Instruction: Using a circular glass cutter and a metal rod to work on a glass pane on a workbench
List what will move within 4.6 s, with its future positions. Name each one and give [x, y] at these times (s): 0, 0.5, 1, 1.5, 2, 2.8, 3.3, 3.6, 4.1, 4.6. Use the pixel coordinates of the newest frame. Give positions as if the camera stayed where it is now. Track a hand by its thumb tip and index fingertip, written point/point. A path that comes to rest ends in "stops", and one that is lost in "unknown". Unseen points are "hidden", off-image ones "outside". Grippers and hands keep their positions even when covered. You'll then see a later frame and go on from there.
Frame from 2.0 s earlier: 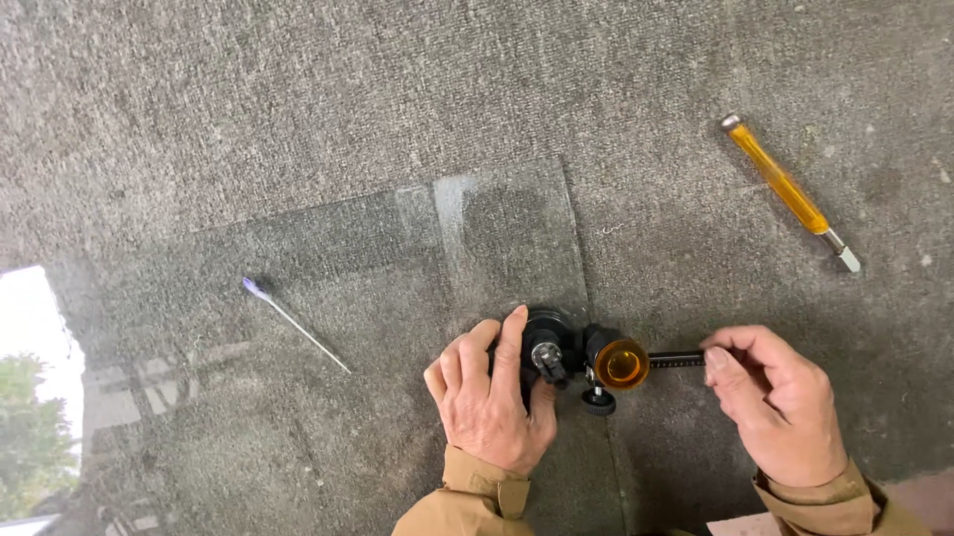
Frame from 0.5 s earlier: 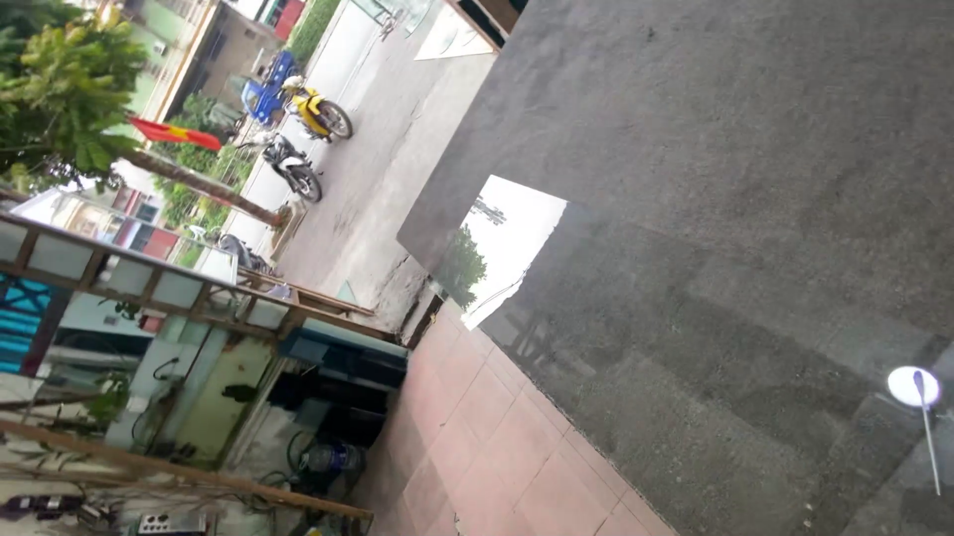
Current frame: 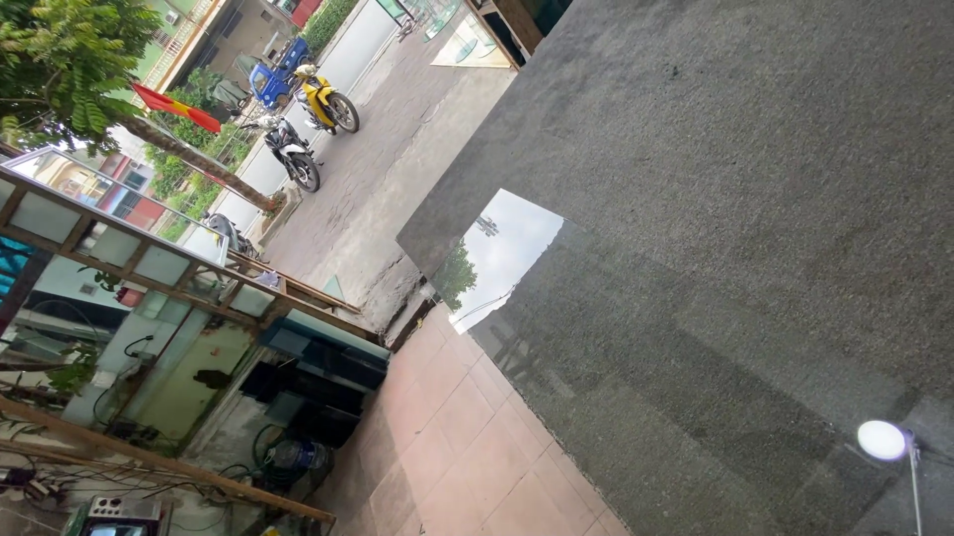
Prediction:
thin metal rod with purple swab tip: [915, 484] [915, 484] [915, 484] outside outside outside outside outside outside outside

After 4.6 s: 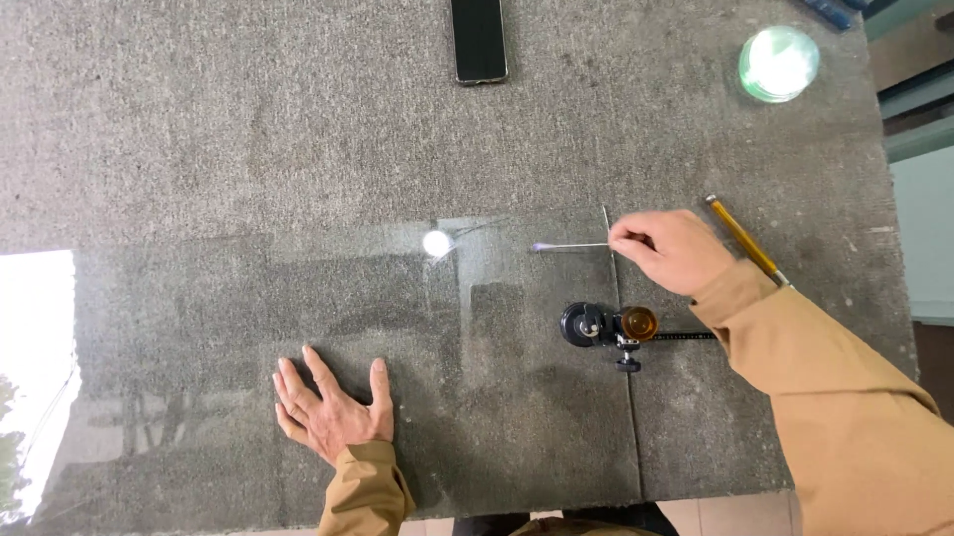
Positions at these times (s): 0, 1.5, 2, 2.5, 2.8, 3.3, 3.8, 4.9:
black circular glass cutter with amber knob: [619, 326] [487, 390] [578, 342] [660, 300] [657, 290] [625, 271] [597, 311] [676, 251]
thin metal rod with purple swab tip: [575, 246] [506, 175] stops
right hand: [611, 241]/[616, 257] [578, 428]/[582, 438] unknown

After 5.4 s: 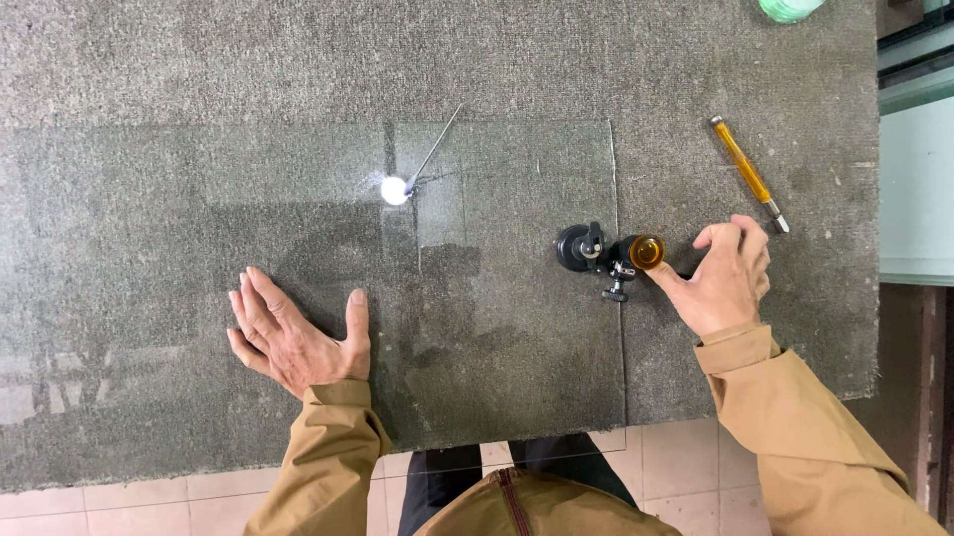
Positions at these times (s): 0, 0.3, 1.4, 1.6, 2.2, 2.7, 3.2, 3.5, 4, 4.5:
black circular glass cutter with amber knob: [622, 253] [618, 257] [551, 318] [464, 300] [396, 269] [397, 266] [509, 311] [614, 367] [617, 347] [618, 352]
yellow pen-style glass cutter: [750, 174] [750, 174] [731, 184] [717, 189] [644, 279] [731, 220] stops
left hand: [363, 295]/[253, 270] [362, 294]/[250, 269] [533, 342]/[520, 316] [464, 329]/[444, 313] [421, 290]/[387, 282] [426, 291]/[383, 275] [507, 351]/[496, 327] [578, 380]/[597, 354] [593, 365]/[584, 313] [598, 365]/[585, 318]
right hand: [647, 263]/[700, 246] [677, 244]/[710, 226] [737, 199]/[760, 198] [721, 211]/[740, 212] [661, 293]/[666, 283] [742, 234]/[753, 231] [620, 272]/[611, 283] [673, 327]/[659, 332] [676, 323]/[666, 330] [680, 337]/[687, 329]

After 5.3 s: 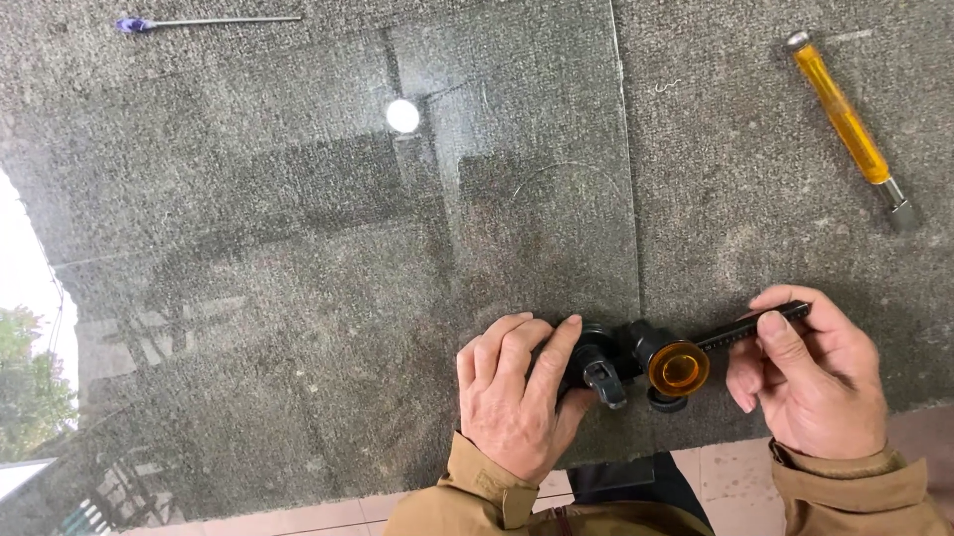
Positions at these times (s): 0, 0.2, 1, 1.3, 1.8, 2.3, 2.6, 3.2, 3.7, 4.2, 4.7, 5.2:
black circular glass cutter with amber knob: [647, 359] [645, 358] [627, 309] [628, 303] [621, 309] [643, 354] [632, 364] [635, 346] [596, 358] [586, 348] [626, 363] [629, 353]
thin metal rod with purple swab tip: [209, 21] [209, 21] [209, 21] [209, 21] [209, 21] [209, 21] [209, 21] [209, 21] [209, 21] [209, 21] [209, 21] [230, 10]
left hand: [586, 365]/[575, 321] [591, 368]/[574, 320] [593, 368]/[552, 320] [571, 377]/[544, 326] [580, 372]/[549, 325] [580, 369]/[568, 313] [568, 369]/[567, 311] [577, 371]/[563, 309] [576, 374]/[567, 308] [578, 376]/[568, 307] [601, 383]/[575, 315] [255, 331]/[146, 327]
right hand: [765, 321]/[755, 310] [767, 306]/[756, 295] [636, 171]/[626, 158] [638, 159]/[634, 148] [618, 166]/[613, 158] [760, 341]/[756, 347] [745, 354]/[734, 359] [788, 332]/[821, 309] [569, 423]/[595, 373] [573, 393]/[593, 365] [574, 334]/[615, 341] [346, 29]/[350, 25]

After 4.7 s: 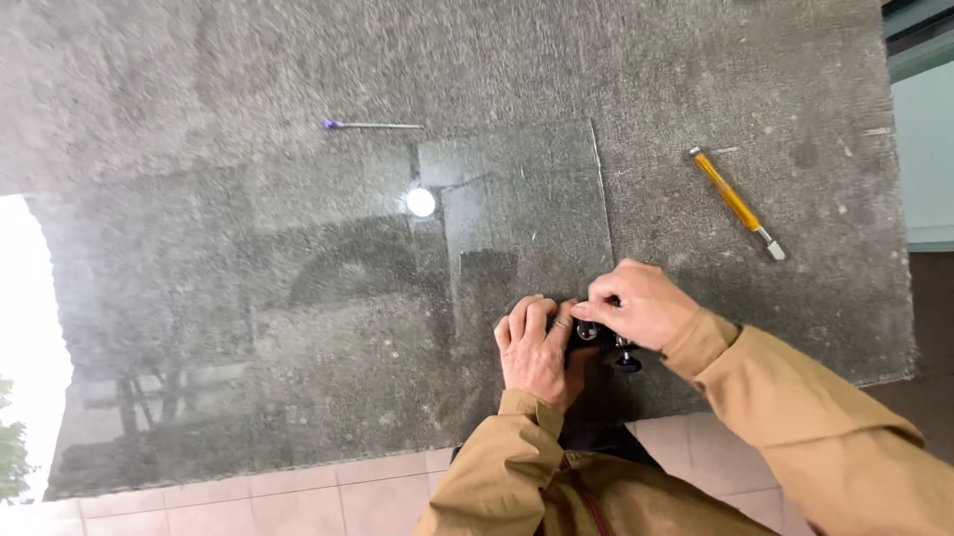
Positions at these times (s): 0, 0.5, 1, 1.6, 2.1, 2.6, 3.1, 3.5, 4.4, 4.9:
thin metal rod with purple swab tip: [373, 125] [387, 120] [443, 87] [625, 414] [582, 391] [549, 383] [616, 286] [655, 286] [586, 166] [586, 166]
left hand: [590, 353]/[571, 302] [361, 305]/[297, 296] unknown
right hand: [571, 308]/[598, 317] [444, 132]/[446, 130] [344, 334]/[335, 302] [657, 452]/[656, 457] [602, 418]/[604, 427] [574, 411]/[570, 418] [653, 273]/[654, 283] [695, 285]/[699, 292] [669, 263]/[674, 262] [682, 332]/[689, 331]

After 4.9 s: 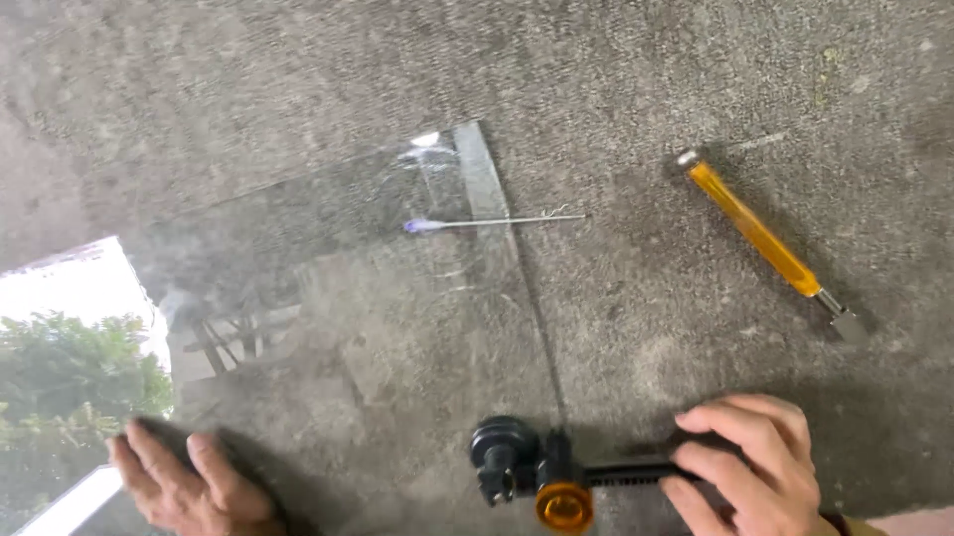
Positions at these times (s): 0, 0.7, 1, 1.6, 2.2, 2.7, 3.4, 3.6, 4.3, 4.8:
black circular glass cutter with amber knob: [546, 476] [478, 463] [546, 460] [495, 451] [370, 535] [426, 450] [544, 405] [562, 407] [565, 414] [549, 440]
left hand: [203, 443]/[163, 424] [209, 411]/[172, 402] [202, 423]/[123, 414] [193, 438]/[113, 425] [198, 436]/[113, 422] [177, 446]/[99, 429] [182, 441]/[102, 424] [183, 439]/[101, 423] [190, 435]/[101, 422] [190, 443]/[109, 422]
right hand: [663, 460]/[677, 455] [684, 456]/[663, 452] [659, 447]/[661, 438] [461, 527]/[464, 534] [381, 525]/[344, 460] [417, 412]/[376, 314] [598, 357]/[687, 306] [634, 388]/[715, 351] [612, 415]/[710, 393] [594, 455]/[684, 440]

